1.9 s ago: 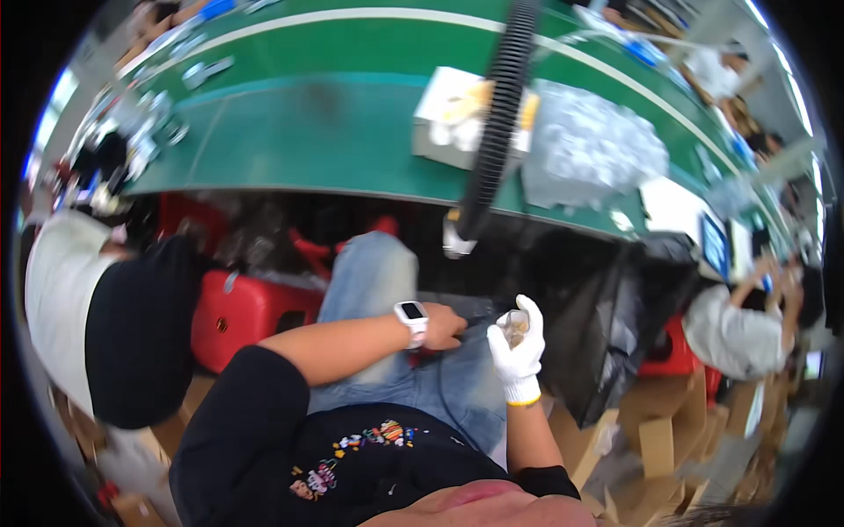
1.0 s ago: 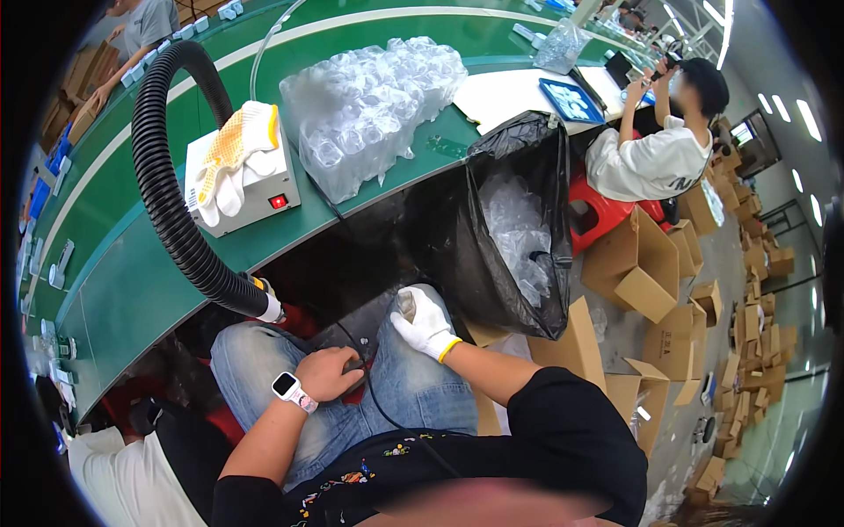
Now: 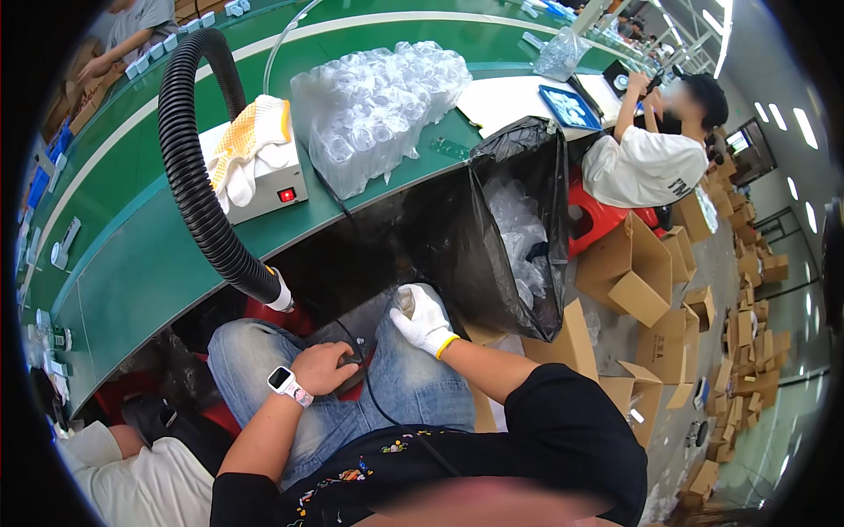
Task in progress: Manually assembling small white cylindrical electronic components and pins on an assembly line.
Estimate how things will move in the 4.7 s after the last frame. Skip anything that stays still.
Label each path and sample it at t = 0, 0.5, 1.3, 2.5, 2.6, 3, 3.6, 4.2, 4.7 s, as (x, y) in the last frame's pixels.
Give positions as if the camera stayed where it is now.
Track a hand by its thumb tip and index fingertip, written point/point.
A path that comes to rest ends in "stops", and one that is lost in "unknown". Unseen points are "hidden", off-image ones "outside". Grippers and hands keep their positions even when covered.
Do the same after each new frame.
clear plastic handle cover: (404, 303) (407, 299) (413, 294) stops
left hand: (353, 368)/(348, 354) (363, 365)/(356, 353) (360, 349)/(351, 325) (354, 342)/(339, 301) (356, 342)/(339, 299) (356, 339)/(337, 292) (356, 330)/(346, 295) (361, 329)/(354, 302) (354, 327)/(348, 313)
right hand: (395, 311)/(402, 292) (397, 307)/(405, 287) (402, 303)/(408, 283) stops

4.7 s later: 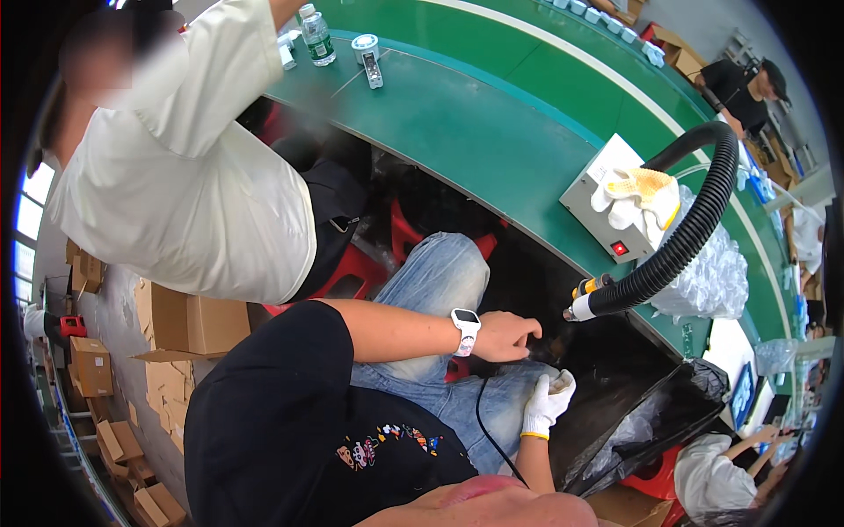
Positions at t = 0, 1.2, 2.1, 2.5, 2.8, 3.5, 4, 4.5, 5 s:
left hand: (527, 356)/(533, 344) (530, 350)/(522, 348) (532, 338)/(519, 341) (533, 339)/(518, 340) (525, 331)/(513, 332) (534, 346)/(520, 346) (527, 324)/(519, 332) (503, 379)/(498, 371) (532, 352)/(542, 336)

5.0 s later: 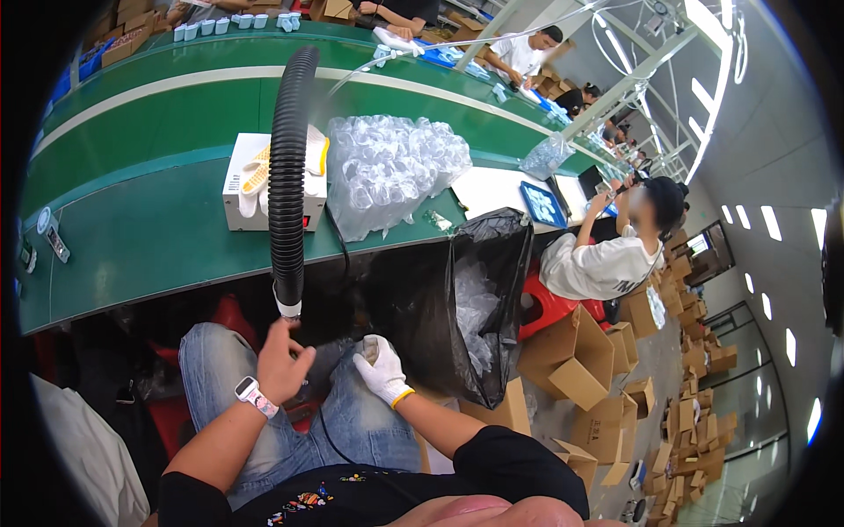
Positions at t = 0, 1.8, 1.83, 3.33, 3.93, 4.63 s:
light blue handheld fan: (51, 232) (51, 232) (51, 232) (51, 232) (51, 232) (56, 209)
left hand: (320, 355)/(317, 337) (330, 422)/(313, 421) (332, 421)/(313, 420) (330, 397)/(324, 388) (270, 338)/(267, 340) (67, 229)/(61, 238)

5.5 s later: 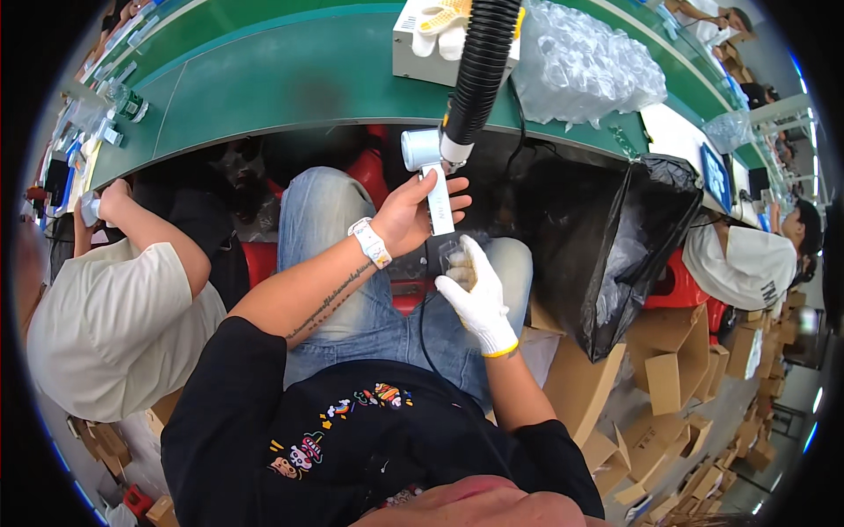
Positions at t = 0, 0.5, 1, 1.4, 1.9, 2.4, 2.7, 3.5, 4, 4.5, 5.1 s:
light blue handheld fan: (430, 169) (411, 164) (419, 208) (410, 206) (403, 220) (401, 227) (427, 345) outside outside stops
clear plastic handle cover: (456, 260) (430, 243) (423, 246) (427, 241) (433, 234) (429, 233) (451, 334) outside outside hidden hidden
left hand: (431, 169)/(451, 170) (416, 176)/(428, 160) (406, 192)/(412, 165) (384, 183)/(397, 158) (380, 190)/(402, 171) (394, 228)/(399, 197) (429, 349)/(437, 315) outside (372, 22)/(358, 5) (456, 248)/(458, 238) (450, 191)/(463, 193)
right hand: (440, 284)/(464, 241) (414, 255)/(443, 216) (463, 220)/(470, 199) (476, 239)/(428, 229) (436, 272)/(468, 211) (434, 274)/(457, 215) (443, 342)/(432, 322) (492, 257)/(502, 242) (512, 226)/(520, 215) (554, 95)/(565, 81) (544, 187)/(558, 154)

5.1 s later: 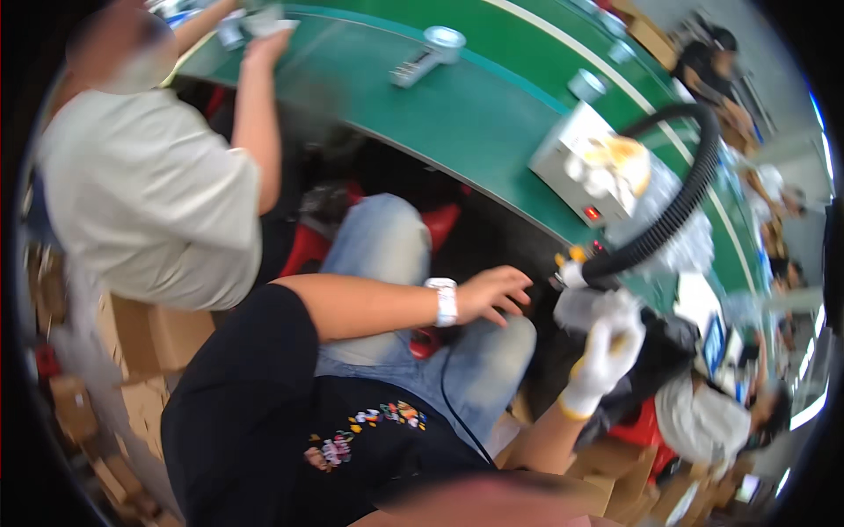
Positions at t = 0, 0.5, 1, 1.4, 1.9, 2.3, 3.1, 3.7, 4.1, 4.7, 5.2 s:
light blue handheld fan: (430, 55) (430, 55) (430, 55) (430, 55) (436, 52) (410, 54) (486, 266) (476, 283) (483, 282) (475, 302) (446, 421)
clear plastic handle cover: (580, 310) (518, 291) (504, 291) (506, 289) (572, 288) (476, 319) (482, 318) (481, 316) (481, 314) (491, 312) (460, 418)
small clear plastic wrapper: (593, 310) (612, 343) (625, 367) hidden hidden hidden hidden hidden hidden hidden hidden
left hand: (522, 282)/(527, 286) (526, 297)/(528, 274) (516, 266)/(520, 276) (506, 274)/(503, 265) (453, 72)/(437, 50) (430, 79)/(420, 62) (492, 288)/(499, 263) (479, 266)/(485, 231) (474, 262)/(485, 221) (473, 271)/(473, 258) (443, 417)/(454, 408)
right hand: (601, 316)/(622, 297) (505, 295)/(519, 270) (614, 359)/(603, 343) (488, 314)/(516, 286) (583, 277)/(593, 251) (465, 334)/(486, 302) (473, 323)/(491, 289) (554, 311)/(518, 279) (526, 316)/(500, 289) (482, 342)/(525, 294) (442, 413)/(447, 396)

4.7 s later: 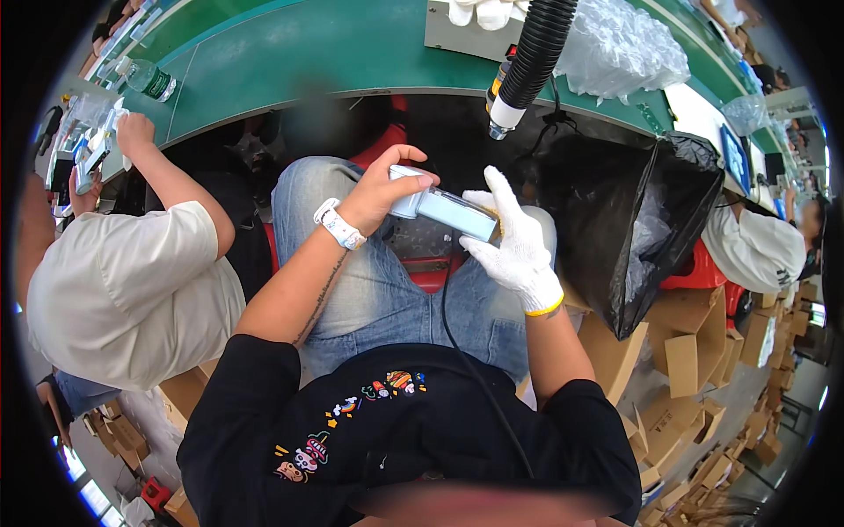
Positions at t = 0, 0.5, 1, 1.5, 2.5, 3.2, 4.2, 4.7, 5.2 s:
light blue handheld fan: (435, 204) (463, 347) (452, 244) outside outside stops
clear plastic handle cover: (464, 207) (485, 334) (454, 265) outside hidden hidden hidden hidden hidden
left hand: (422, 174)/(420, 162) (465, 342)/(465, 327) (403, 252)/(400, 214) outside (367, 95)/(356, 61) (451, 188)/(433, 156) (460, 190)/(450, 168) (477, 188)/(473, 182) (492, 175)/(492, 168)
right hand: (471, 242)/(489, 170) (468, 337)/(465, 317) (475, 267)/(470, 226) (509, 219)/(513, 218) (516, 213)/(519, 215) (465, 212)/(480, 183) (468, 215)/(472, 201) (480, 201)/(485, 198) (490, 179)/(497, 189)

